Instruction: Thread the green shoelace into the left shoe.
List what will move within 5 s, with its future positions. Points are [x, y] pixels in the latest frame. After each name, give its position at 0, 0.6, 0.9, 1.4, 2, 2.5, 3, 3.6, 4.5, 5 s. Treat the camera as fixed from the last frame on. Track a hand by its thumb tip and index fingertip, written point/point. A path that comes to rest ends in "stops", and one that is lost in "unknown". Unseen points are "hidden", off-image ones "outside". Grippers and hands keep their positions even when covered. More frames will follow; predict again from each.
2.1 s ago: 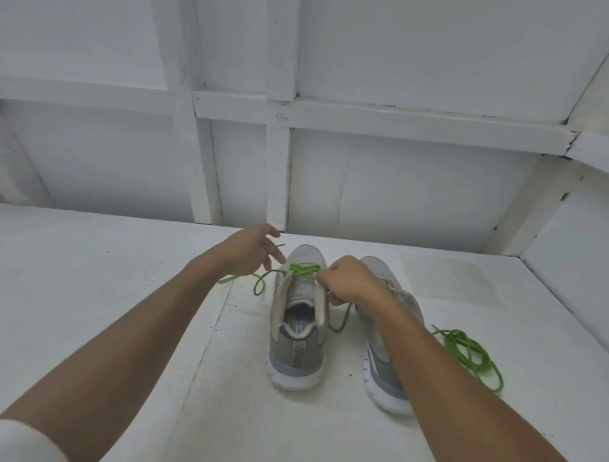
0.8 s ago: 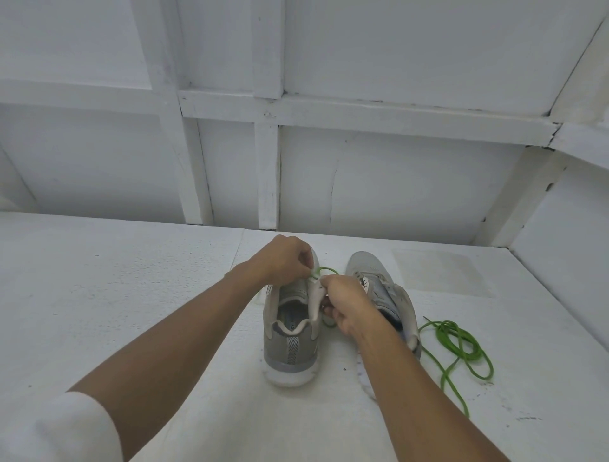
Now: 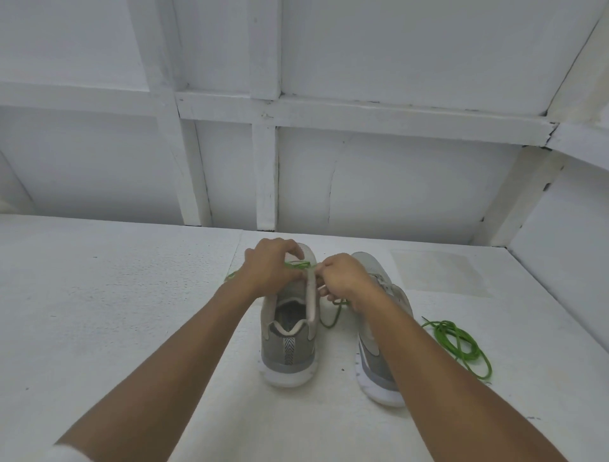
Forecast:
green shoelace: [303, 266] [304, 267] [298, 267] [306, 266] [340, 286] [313, 267] [339, 288] [330, 289] [328, 318] [341, 277]
left hand: [304, 269]/[300, 257] [272, 286]/[276, 282] [272, 284]/[278, 283] [274, 283]/[279, 285] [319, 268]/[319, 254] [335, 190]/[344, 171] [357, 259]/[366, 249] [317, 287]/[327, 280] [257, 275]/[268, 285] [254, 277]/[267, 285]
right hand: [321, 271]/[312, 280] [395, 189]/[397, 181] [318, 272]/[316, 268] [380, 192]/[383, 194] [325, 254]/[326, 263] [327, 219]/[341, 199] [359, 205]/[347, 204] [371, 169]/[368, 175] [288, 266]/[282, 269] [285, 271]/[278, 274]

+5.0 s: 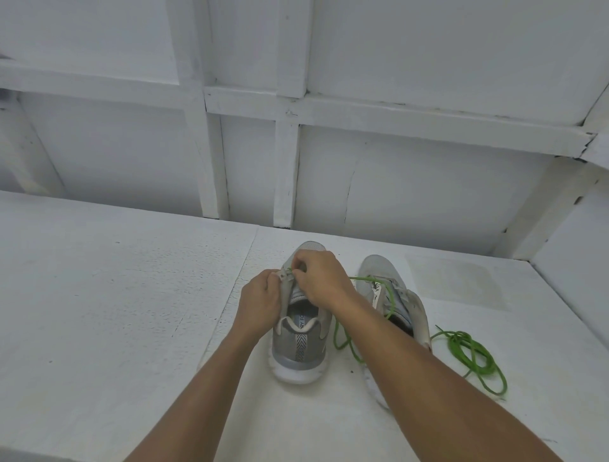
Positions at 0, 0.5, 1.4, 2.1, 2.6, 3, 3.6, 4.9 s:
green shoelace: [356, 279] [353, 278] [304, 267] [308, 267] [311, 267] [306, 267] [304, 266] [321, 271]
left hand: [269, 272]/[281, 281] [268, 273]/[280, 285] [257, 249]/[263, 258] [277, 255]/[279, 260] [276, 262]/[284, 256] [204, 194]/[208, 203] [242, 213]/[247, 209] [318, 267]/[320, 266]
right hand: [300, 269]/[292, 271] [297, 270]/[290, 273] [311, 273]/[304, 254] [318, 275]/[328, 285] [316, 276]/[328, 286] [317, 276]/[328, 283] [321, 270]/[325, 283] [338, 276]/[326, 288]

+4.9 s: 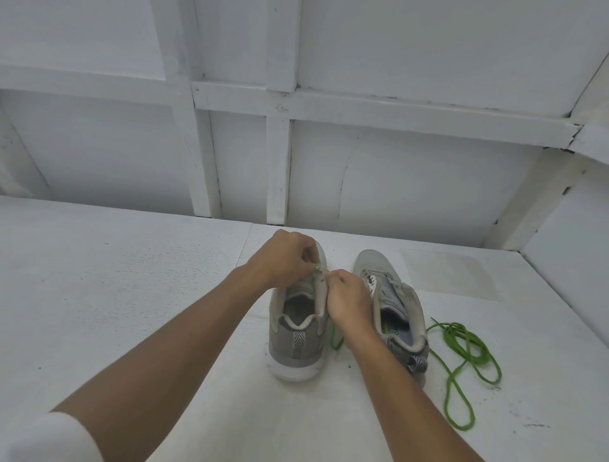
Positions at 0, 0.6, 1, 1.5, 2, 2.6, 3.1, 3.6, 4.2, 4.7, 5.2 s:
green shoelace: [316, 267] [321, 270] [316, 261] [307, 263] [303, 263] [309, 264] [340, 288] [313, 263] [351, 300] [301, 264] [290, 268]
left hand: [313, 263]/[315, 262] [317, 266]/[321, 264] [316, 269]/[316, 256] [289, 272]/[280, 280] [282, 269]/[283, 276] [285, 267]/[281, 271] [329, 262]/[337, 249] [347, 201]/[359, 182] [336, 284]/[336, 279] [285, 265]/[285, 272] [269, 279]/[285, 277]
right hand: [334, 271]/[321, 284] [332, 269]/[326, 290] [332, 266]/[322, 271] [385, 219]/[380, 215] [327, 259]/[326, 263] [399, 203]/[395, 202] [364, 251]/[352, 243] [350, 223]/[346, 241] [404, 177]/[397, 175] [300, 252]/[292, 252] [292, 269]/[287, 267]

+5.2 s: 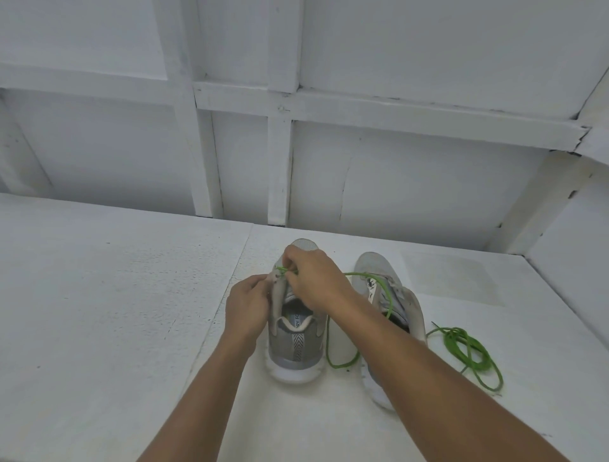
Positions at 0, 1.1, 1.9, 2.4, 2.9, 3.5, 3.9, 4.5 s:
green shoelace: [289, 271] [300, 268] [301, 267] [300, 265] [306, 267] [317, 275] [335, 366] [309, 267]
left hand: [267, 281]/[284, 279] [196, 233]/[207, 236] [200, 228]/[208, 240] [191, 229]/[198, 220] [295, 258]/[304, 263] [311, 274]/[315, 269] [317, 278]/[322, 275] [294, 282]/[305, 258]
right hand: [291, 271]/[286, 269] [305, 273]/[314, 243] [315, 284]/[334, 276] [317, 283]/[324, 294] [323, 282]/[323, 303] [330, 289]/[334, 308] [330, 290]/[330, 308] [331, 279]/[326, 284]

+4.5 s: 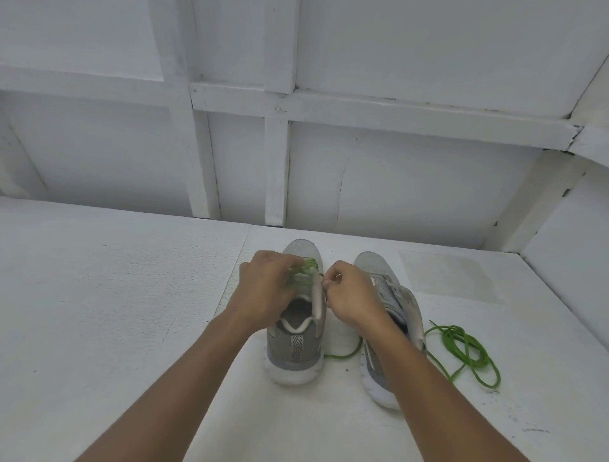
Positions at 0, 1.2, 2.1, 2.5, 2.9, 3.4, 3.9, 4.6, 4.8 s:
green shoelace: [307, 267] [308, 269] [305, 267] [302, 267] [302, 267] [301, 267] [347, 273] [294, 268] [282, 270]
left hand: [293, 283]/[303, 258] [290, 282]/[292, 250] [323, 237]/[325, 214] [313, 204]/[315, 184] [314, 196]/[314, 176] [317, 202]/[321, 181] [342, 279]/[348, 264] [288, 274]/[283, 278] [277, 271]/[282, 275]
right hand: [330, 279]/[325, 283] [470, 198]/[475, 191] [380, 228]/[386, 218] [362, 249]/[370, 236] [360, 224]/[369, 209] [330, 245]/[329, 236] [359, 219]/[346, 220] [298, 257]/[292, 265] [287, 265]/[285, 272]

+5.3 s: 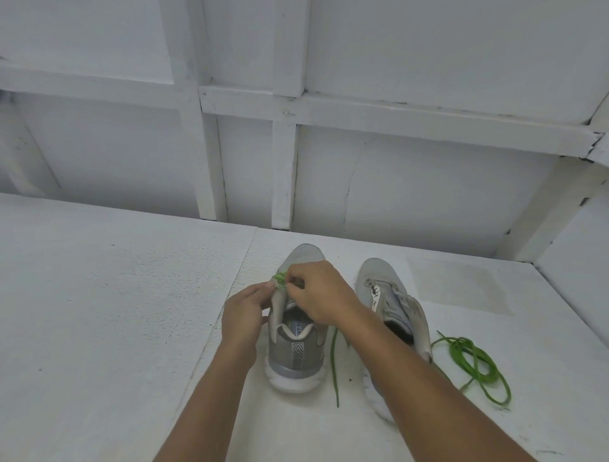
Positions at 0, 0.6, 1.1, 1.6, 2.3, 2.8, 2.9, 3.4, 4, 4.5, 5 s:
green shoelace: [281, 278] [279, 277] [282, 274] [300, 274] [301, 273] [302, 276] [303, 276] [301, 276] [300, 272] stops
left hand: [272, 285]/[281, 284] [273, 285]/[282, 283] [274, 283]/[282, 289] [205, 253]/[210, 250] [230, 261]/[223, 276] [272, 284]/[262, 295] [261, 281]/[251, 291] [270, 246]/[270, 243] [301, 250]/[301, 258] [293, 259]/[293, 261] [294, 259]/[293, 265]
right hand: [290, 281]/[287, 287] [286, 281]/[287, 288] [286, 280]/[283, 281] [307, 302]/[317, 266] [361, 290]/[340, 275] [330, 285]/[327, 288] [333, 284]/[331, 290] [323, 267]/[317, 261] [310, 248]/[308, 254] [306, 279]/[293, 273] [309, 247]/[302, 250]

